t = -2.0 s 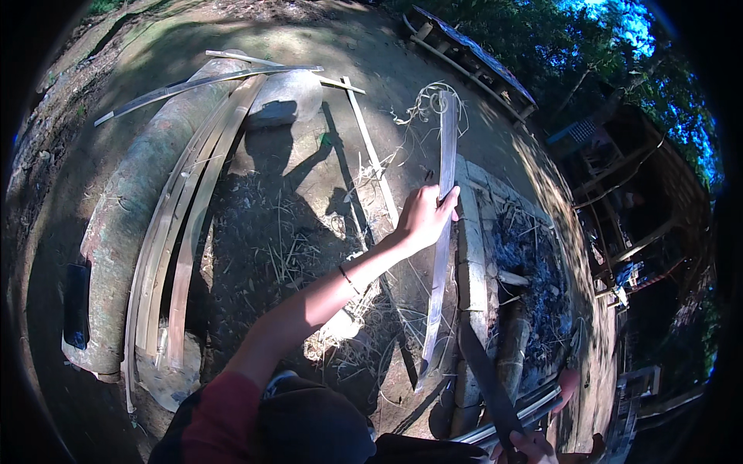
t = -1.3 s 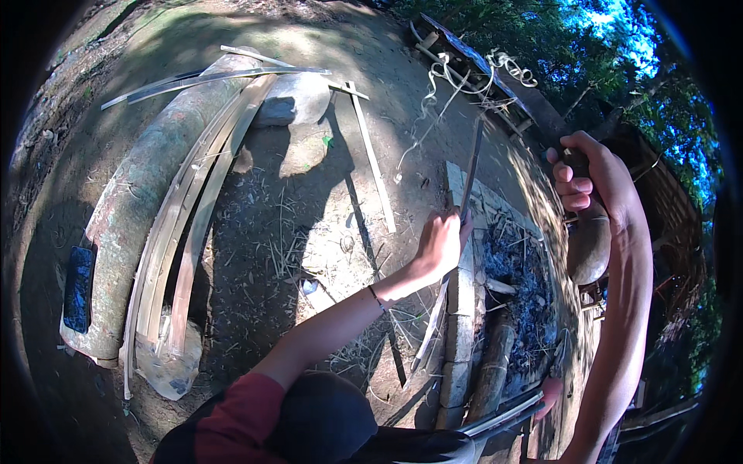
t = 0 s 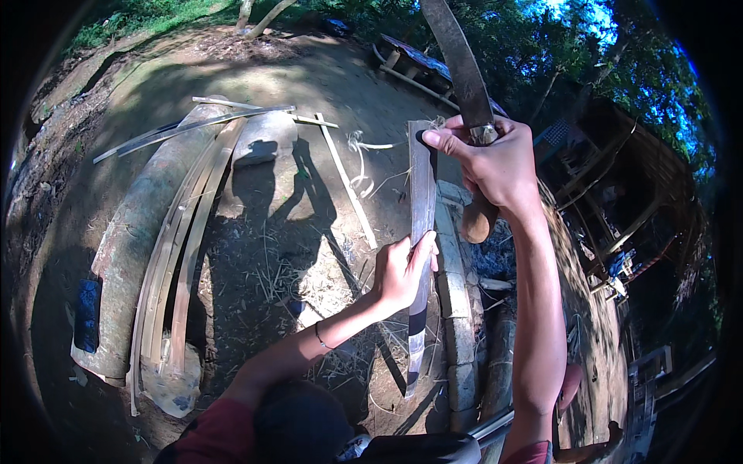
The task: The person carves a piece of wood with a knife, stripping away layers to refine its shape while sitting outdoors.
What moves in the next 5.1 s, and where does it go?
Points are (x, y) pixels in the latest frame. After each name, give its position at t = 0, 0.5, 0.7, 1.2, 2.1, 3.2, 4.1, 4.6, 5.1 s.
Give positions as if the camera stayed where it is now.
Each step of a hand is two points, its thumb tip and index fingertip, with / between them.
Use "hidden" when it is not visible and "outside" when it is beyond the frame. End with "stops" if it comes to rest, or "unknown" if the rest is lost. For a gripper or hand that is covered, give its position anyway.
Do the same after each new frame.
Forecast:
flat bamboo slat: (421, 264) (411, 266) (406, 267) (408, 267) (464, 203) (458, 182) (497, 192) (515, 179) (510, 185)
machete with wooden handle: (472, 99) (459, 71) (431, 95) (487, 54) (487, 335) (418, 342) (431, 335) (498, 290) (486, 263)
left hand: (428, 239)/(431, 253) (418, 241)/(423, 258) (413, 241)/(420, 257) (413, 243)/(416, 257) (533, 100)/(486, 149) (510, 91)/(493, 130) (560, 133)/(531, 143) (576, 111)/(547, 130) (582, 107)/(561, 131)
right hand: (433, 135)/(452, 138) (434, 94)/(441, 105) (410, 130)/(424, 139) (456, 80)/(475, 105) (476, 354)/(482, 350) (409, 366)/(411, 360) (422, 364)/(427, 355) (494, 318)/(489, 310) (478, 297)/(465, 299)

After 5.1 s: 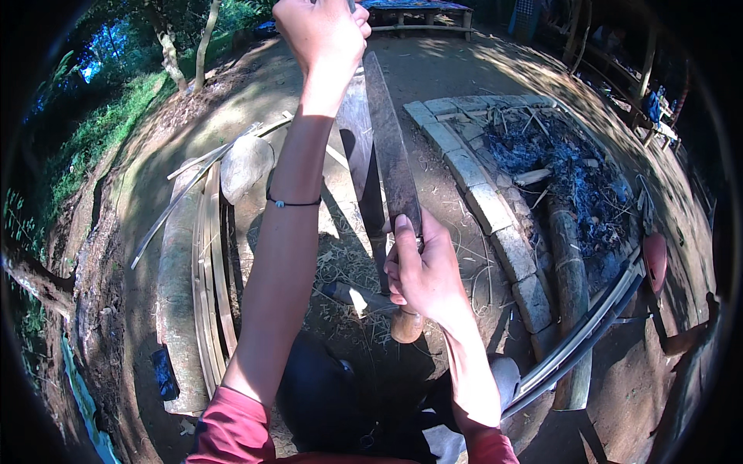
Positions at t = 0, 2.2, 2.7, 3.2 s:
flat bamboo slat: (354, 87) hidden hidden (333, 123)
machete with wooden handle: (398, 180) (402, 265) (420, 254) (390, 246)
right hand: (406, 222)/(396, 230) (400, 296)/(395, 301) (417, 291)/(405, 305) (390, 294)/(389, 304)

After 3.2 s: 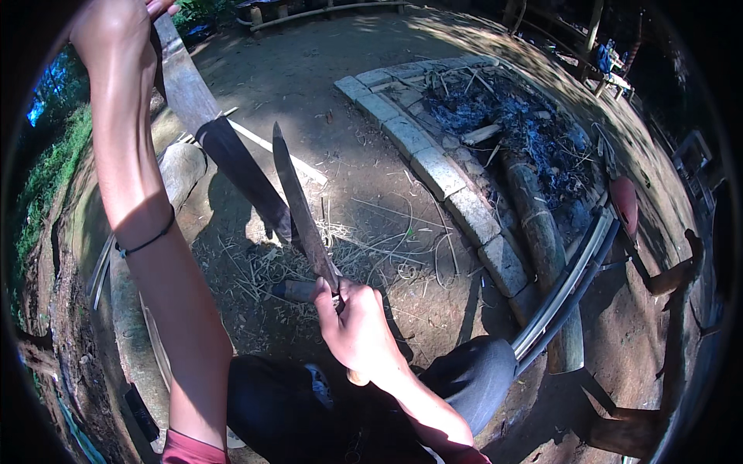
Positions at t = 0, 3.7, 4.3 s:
flat bamboo slat: (186, 90) hidden (153, 226)
machete with wooden handle: (309, 232) (321, 284) (305, 289)
right hand: (320, 292)/(322, 303) (319, 319)/(319, 323) (308, 328)/(306, 334)

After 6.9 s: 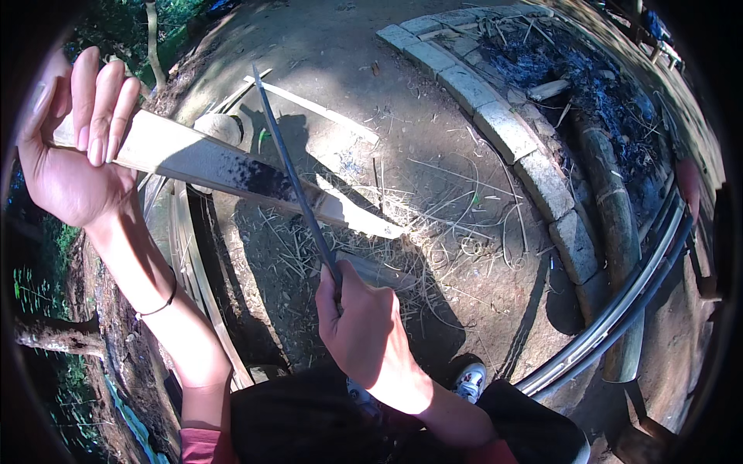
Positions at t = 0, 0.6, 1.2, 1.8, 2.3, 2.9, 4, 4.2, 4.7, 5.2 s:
flat bamboo slat: (174, 151) (160, 129) (171, 126) (177, 128) (175, 132) (194, 164) (194, 155) (196, 173) (186, 172) (185, 151)
machete with wooden handle: (305, 209) (320, 192) (382, 217) (391, 216) (382, 212) (341, 232) (385, 221) (356, 216) (387, 222) (410, 237)
right hand: (328, 275)/(336, 276) (346, 273)/(354, 285) (380, 272)/(388, 282) (391, 260)/(397, 277) (383, 262)/(389, 277) (349, 279)/(358, 286) (383, 260)/(387, 271) (364, 268)/(371, 279) (387, 267)/(394, 272) (403, 264)/(406, 273)

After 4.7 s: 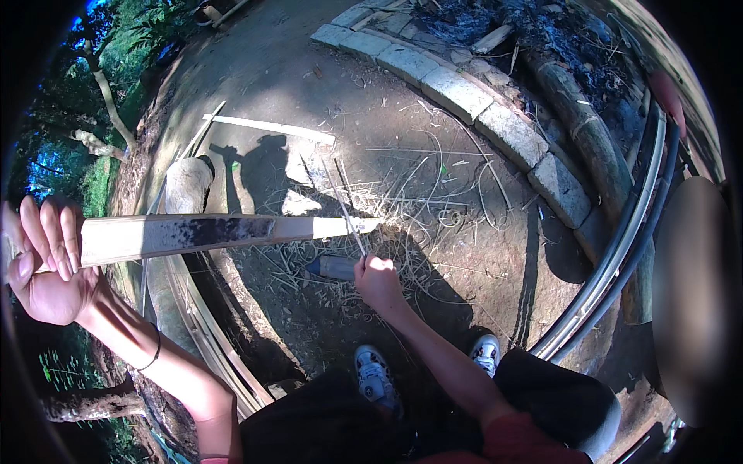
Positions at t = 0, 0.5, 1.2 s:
flat bamboo slat: (139, 237) (125, 225) (140, 220)
machete with wooden handle: (348, 220) (379, 228) (363, 223)
left hand: (31, 250)/(33, 251) (31, 230)/(32, 231) unknown
right hand: (360, 263)/(370, 267) (378, 256)/(385, 264) (363, 272)/(375, 279)

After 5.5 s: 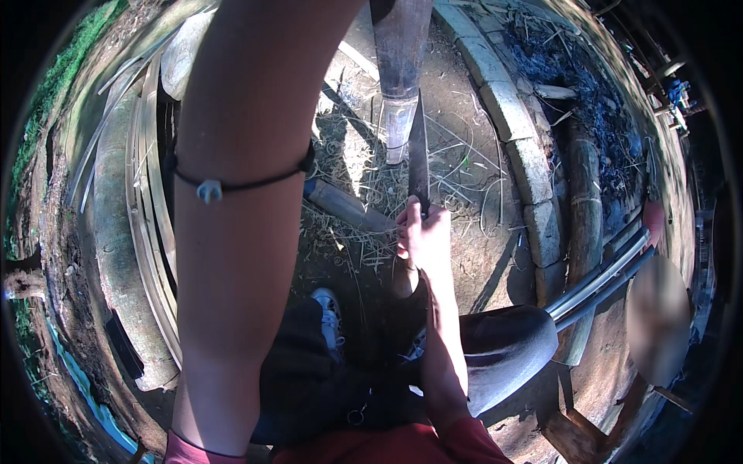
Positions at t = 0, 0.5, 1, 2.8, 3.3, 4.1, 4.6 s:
machete with wooden handle: (418, 174) (416, 196) (407, 162) (397, 169) (395, 187) (397, 212) (418, 224)
right hand: (415, 198)/(407, 225) (405, 217)/(405, 233) (398, 202)/(403, 219) (378, 207)/(377, 221) (386, 221)/(383, 234) (387, 238)/(389, 245) (410, 238)/(404, 241)

